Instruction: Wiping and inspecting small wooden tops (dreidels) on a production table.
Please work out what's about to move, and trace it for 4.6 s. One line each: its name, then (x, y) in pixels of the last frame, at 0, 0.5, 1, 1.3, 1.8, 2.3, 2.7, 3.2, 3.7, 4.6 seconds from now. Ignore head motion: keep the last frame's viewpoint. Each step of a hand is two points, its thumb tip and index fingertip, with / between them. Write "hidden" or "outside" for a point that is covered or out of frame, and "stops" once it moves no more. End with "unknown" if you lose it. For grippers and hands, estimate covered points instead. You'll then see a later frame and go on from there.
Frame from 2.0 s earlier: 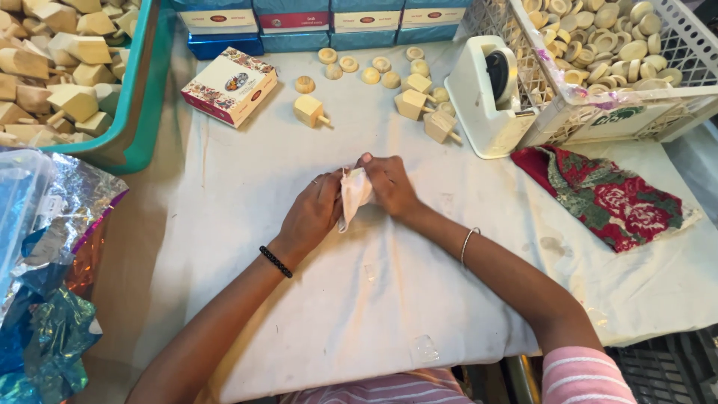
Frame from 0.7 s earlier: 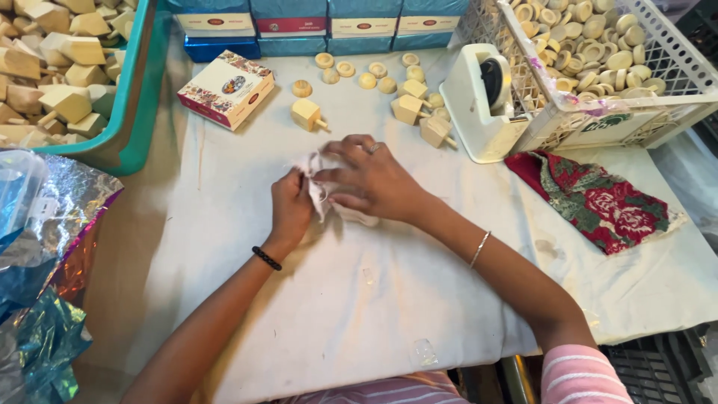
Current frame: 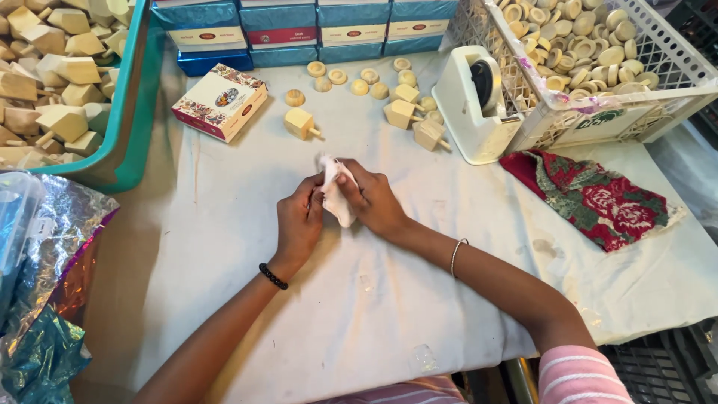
small white wiping cloth: (337, 191) (340, 172) (361, 151) (340, 164) (342, 195) (354, 188) (364, 173) (395, 148) (407, 153) (364, 169)
pale wooden dreidel: hidden (328, 182) (330, 186) (326, 186) (315, 196) (328, 200) (337, 181) (374, 145) (397, 141) (402, 134)
pale wooden dreidel: (300, 122) (300, 122) (300, 122) (300, 122) (300, 122) (300, 122) (300, 122) (300, 122) (300, 122) (334, 175)
left hand: (322, 189)/(326, 176) (343, 197)/(327, 169) (343, 200)/(331, 171) (343, 196)/(324, 172) (308, 177)/(311, 209) (338, 194)/(332, 187) (328, 201)/(344, 166) (345, 217)/(358, 200) (348, 190)/(344, 151) (359, 215)/(365, 198)
right hand: (340, 177)/(336, 168) (349, 171)/(337, 167) (380, 165)/(372, 154) (361, 172)/(348, 157) (345, 193)/(342, 182) (354, 179)/(350, 190) (367, 171)/(360, 172) (399, 136)/(403, 131) (418, 143)/(418, 131) (368, 166)/(361, 159)

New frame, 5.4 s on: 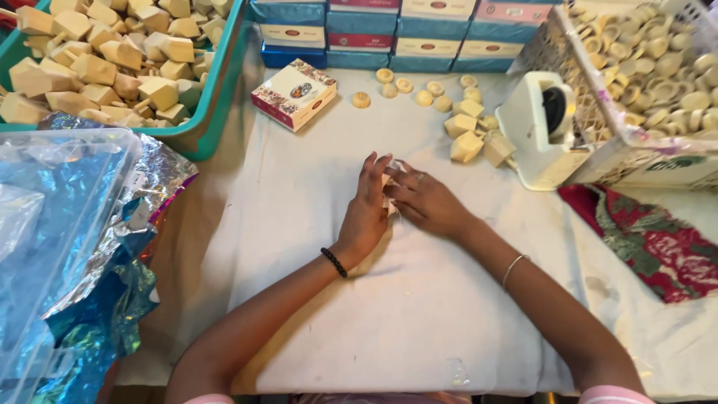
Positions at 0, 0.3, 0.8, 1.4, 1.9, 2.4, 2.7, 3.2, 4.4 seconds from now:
small white wiping cloth: (393, 180) (393, 177) (386, 187) (405, 177) (398, 172) (391, 192) (398, 197) (377, 183) (376, 184)
pale wooden dreidel: (388, 185) (387, 184) (381, 193) (400, 195) (398, 198) (402, 201) (405, 202) (395, 200) (390, 197)
left hand: (380, 209)/(386, 156) (383, 209)/(384, 163) (375, 211)/(379, 161) (384, 201)/(385, 171) (387, 202)/(389, 171) (380, 208)/(391, 169) (383, 212)/(394, 175) (374, 188)/(367, 168) (371, 190)/(369, 171)
right hand: (397, 206)/(382, 191) (397, 203)/(390, 195) (396, 201)/(387, 183) (414, 195)/(399, 175) (409, 190)/(399, 173) (399, 201)/(392, 183) (393, 212)/(393, 188) (387, 214)/(385, 183) (385, 214)/(376, 178)

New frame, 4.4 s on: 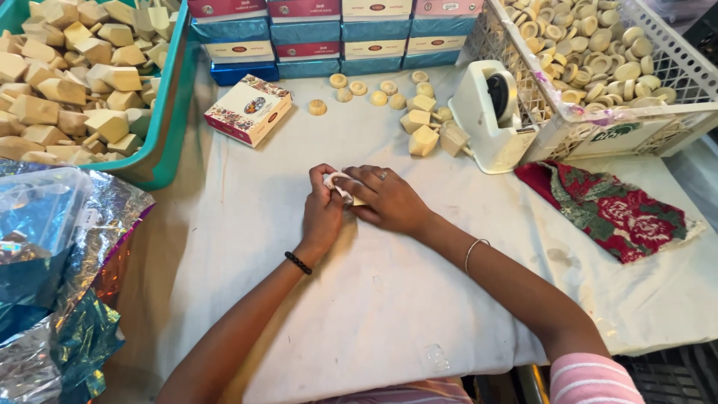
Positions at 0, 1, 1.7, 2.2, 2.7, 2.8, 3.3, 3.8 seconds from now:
small white wiping cloth: (338, 184) (366, 177) (337, 179) (353, 169) (359, 160) (344, 173) (342, 179) (359, 181)
left hand: (335, 190)/(331, 172) (343, 181)/(337, 160) (331, 182)/(325, 164) (327, 178)/(324, 162) (339, 185)/(333, 161) (346, 192)/(330, 158) (345, 195)/(333, 159) (355, 199)/(349, 166)
right hand: (351, 213)/(337, 179) (372, 175)/(372, 172) (348, 218)/(345, 180) (350, 211)/(358, 177) (369, 185)/(364, 160) (360, 195)/(357, 169) (356, 195)/(347, 181) (375, 181)/(365, 169)

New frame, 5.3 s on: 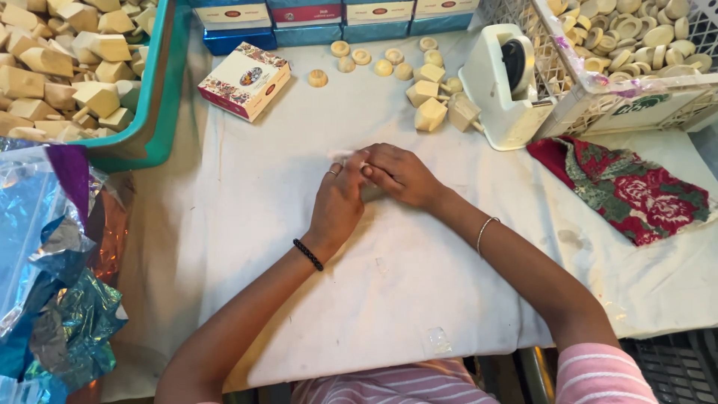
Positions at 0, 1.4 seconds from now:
left hand: (354, 184)/(366, 156) (336, 170)/(336, 165)
right hand: (367, 175)/(359, 162) (355, 191)/(353, 155)

